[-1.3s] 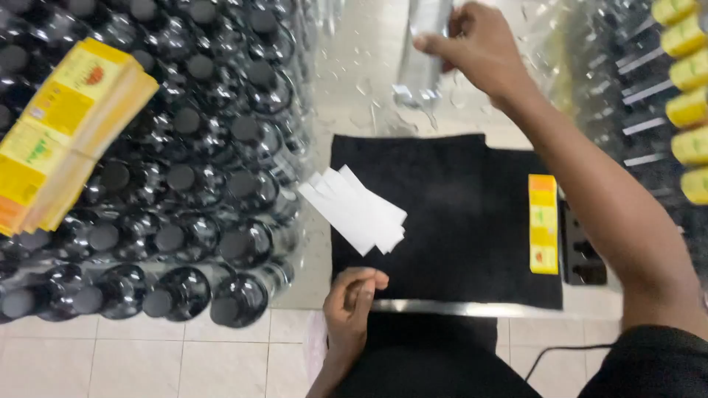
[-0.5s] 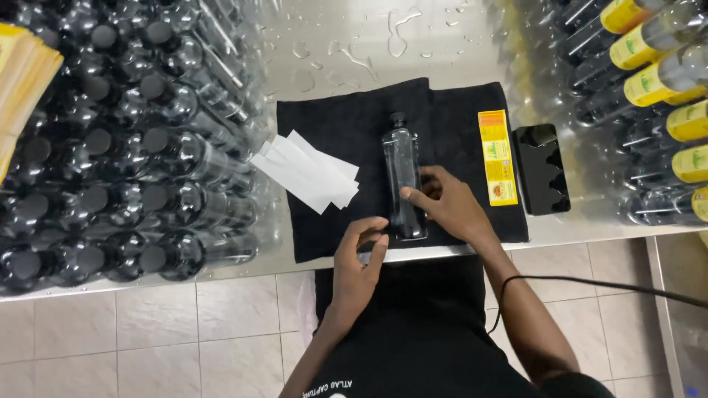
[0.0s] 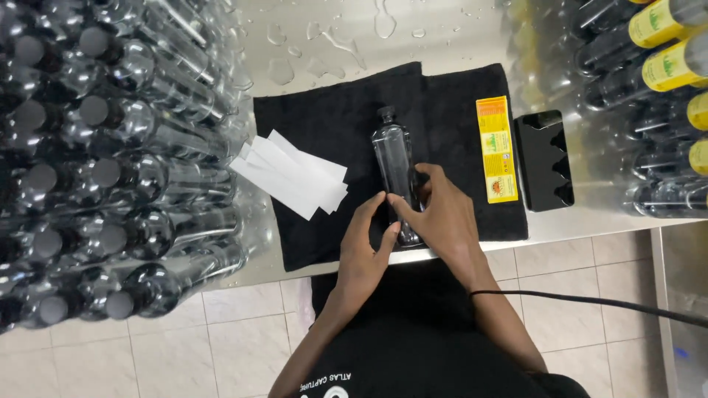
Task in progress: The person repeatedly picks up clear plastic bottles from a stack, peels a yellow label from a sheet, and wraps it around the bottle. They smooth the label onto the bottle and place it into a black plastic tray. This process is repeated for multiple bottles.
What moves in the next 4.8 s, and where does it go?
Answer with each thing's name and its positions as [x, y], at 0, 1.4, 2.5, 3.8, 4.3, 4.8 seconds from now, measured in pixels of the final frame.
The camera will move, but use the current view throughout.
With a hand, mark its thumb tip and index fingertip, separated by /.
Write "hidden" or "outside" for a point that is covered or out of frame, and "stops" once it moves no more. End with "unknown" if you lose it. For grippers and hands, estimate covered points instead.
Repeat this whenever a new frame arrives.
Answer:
yellow product label: [497, 149] [451, 179] [444, 200] [469, 216] [467, 182] [390, 191]
white label backing paper: hidden [458, 179] [436, 188] [463, 235] [297, 173] [283, 166]
left hand: [396, 225]/[383, 194] [419, 178]/[415, 163] [401, 179]/[402, 156] [466, 235]/[483, 215] [254, 141]/[263, 134] [350, 182]/[377, 172]
right hand: [389, 202]/[417, 170] [490, 188]/[493, 176] [487, 240]/[489, 229] [473, 234]/[468, 221] [541, 198]/[529, 188] [429, 242]/[409, 240]

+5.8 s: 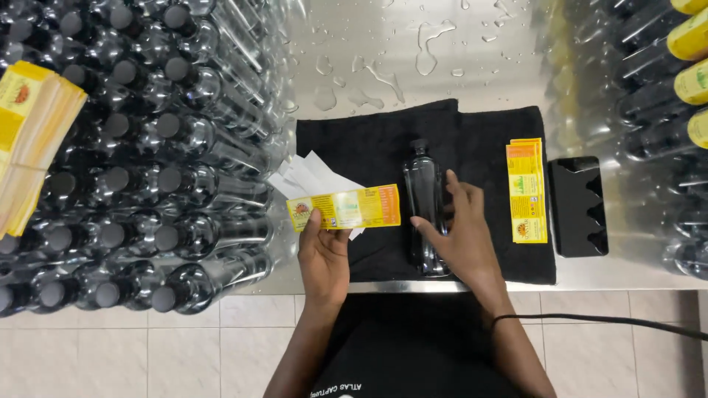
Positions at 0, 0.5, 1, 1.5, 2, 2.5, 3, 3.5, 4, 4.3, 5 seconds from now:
yellow product label: [344, 209] [358, 205] [398, 209] [428, 222] [433, 207] [439, 203] stops
left hand: [308, 211]/[316, 198] [323, 204]/[328, 195] [365, 210]/[370, 208] [402, 227]/[398, 220] [408, 210]/[405, 194] [412, 206]/[408, 195] stops
right hand: [412, 224]/[452, 175] [422, 223]/[449, 181] [413, 248]/[427, 213] [438, 217]/[447, 222] [439, 199]/[451, 204] [451, 196]/[461, 203] [452, 194]/[459, 201] stops

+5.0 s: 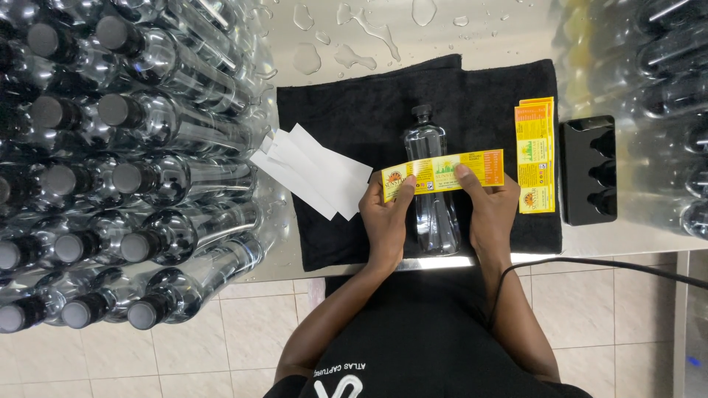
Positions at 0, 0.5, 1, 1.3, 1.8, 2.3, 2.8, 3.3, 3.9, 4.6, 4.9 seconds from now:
clear plastic bottle with black cap: [430, 181] [430, 181] [431, 183] [437, 184] [492, 186] [464, 222] [466, 304] [462, 263] [445, 210] [452, 228] [450, 231]
yellow product label: [442, 174] [440, 173] [438, 173] [434, 181] [485, 204] [465, 231] [477, 327] [475, 284] [457, 212] [452, 231] [447, 234]
left hand: [416, 180]/[408, 176] [417, 179]/[404, 186] [420, 181]/[403, 161] [418, 183]/[404, 159] [432, 204]/[382, 163] [416, 311]/[446, 212] [412, 368]/[516, 288] [425, 319]/[511, 252] [447, 223]/[436, 139] [493, 265]/[449, 153] [466, 237]/[437, 152]
right hand: [457, 165]/[461, 172] [451, 165]/[457, 173] [446, 176]/[456, 182] [435, 221]/[454, 177] [457, 235]/[452, 198] [454, 240]/[509, 212] [451, 270]/[488, 239] [443, 274]/[465, 236] [458, 255]/[443, 213] [449, 273]/[473, 213] [441, 269]/[479, 215]

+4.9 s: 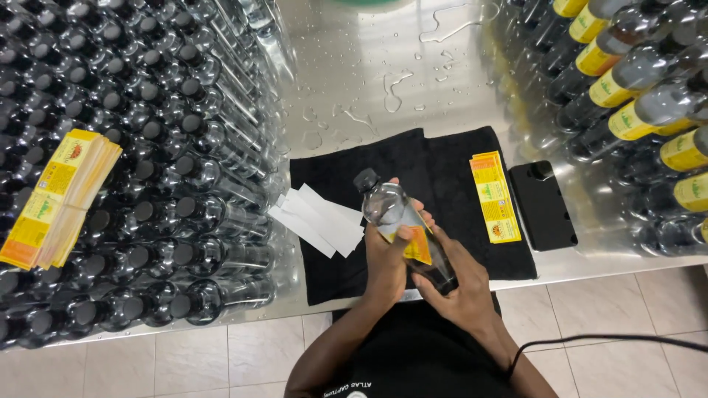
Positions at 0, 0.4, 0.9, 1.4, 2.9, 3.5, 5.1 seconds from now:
clear plastic bottle with black cap: [407, 232] [413, 231] [397, 227] [401, 226] [406, 219] [655, 217] [703, 222]
yellow product label: [409, 240] [418, 237] [397, 228] [403, 234] [409, 228] [640, 216] [707, 220]
left hand: [411, 226]/[396, 182] [439, 253]/[396, 179] [417, 230]/[389, 183] [422, 228]/[391, 181] [433, 219]/[401, 186] [512, 282]/[510, 250] [443, 368]/[470, 390]
right hand: [414, 276]/[435, 227] [421, 275]/[440, 227] [411, 263]/[432, 225] [409, 269]/[438, 232] [423, 266]/[444, 225] [595, 226]/[627, 233] [468, 165]/[474, 136]

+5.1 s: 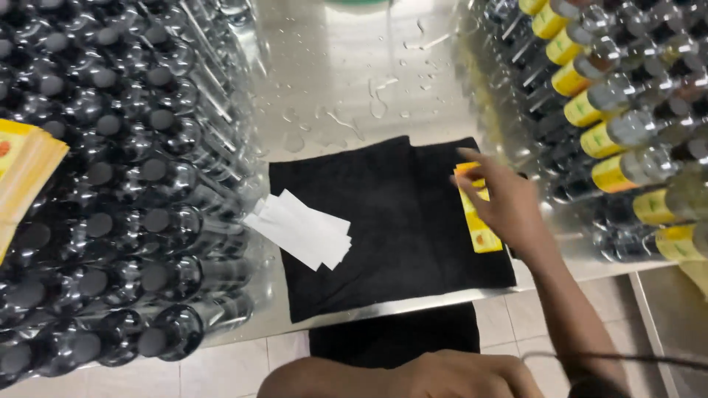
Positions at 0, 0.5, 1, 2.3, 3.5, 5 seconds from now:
clear plastic bottle with black cap: hidden [229, 23] hidden [401, 222] stops
yellow product label: [478, 216] [478, 216] [478, 216] [478, 216] [449, 240] [425, 269]
white label backing paper: hidden hidden hidden hidden [458, 241] [427, 268]
left hand: outside [309, 286]/[323, 285] [295, 278]/[310, 275] [415, 292]/[417, 291] [423, 231]/[418, 220] [428, 253]/[411, 216]
right hand: [463, 181]/[470, 152] [262, 24]/[271, 9] unknown

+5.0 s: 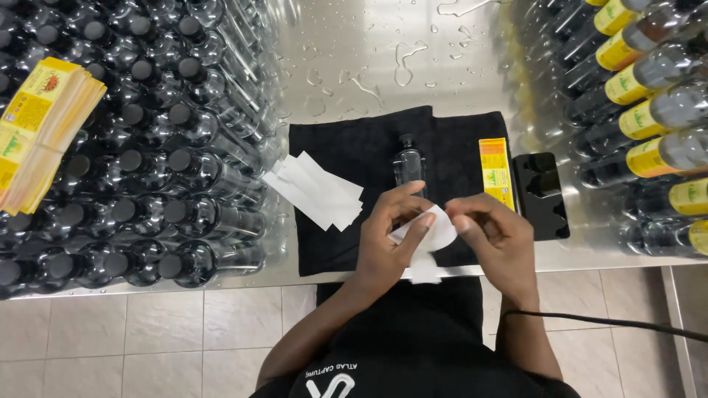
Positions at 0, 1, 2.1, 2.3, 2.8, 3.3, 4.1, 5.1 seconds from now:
yellow product label: [429, 238] [440, 219] [355, 232] [354, 227] [372, 200] [373, 194] [420, 219] [420, 193]
white label backing paper: [426, 229] [428, 233] [307, 184] stops
left hand: [431, 218]/[418, 180] [423, 234]/[436, 217] [359, 217]/[358, 201] [344, 204]/[347, 194] [350, 203]/[337, 182] [357, 200]/[351, 186] [393, 207]/[392, 209] [395, 175]/[391, 169]
right hand: [459, 216]/[454, 206] [432, 241]/[430, 232] [385, 280]/[368, 275] [380, 325]/[363, 325] [369, 397]/[315, 381] [377, 360]/[347, 369] [431, 203]/[437, 210] [429, 179]/[435, 179]

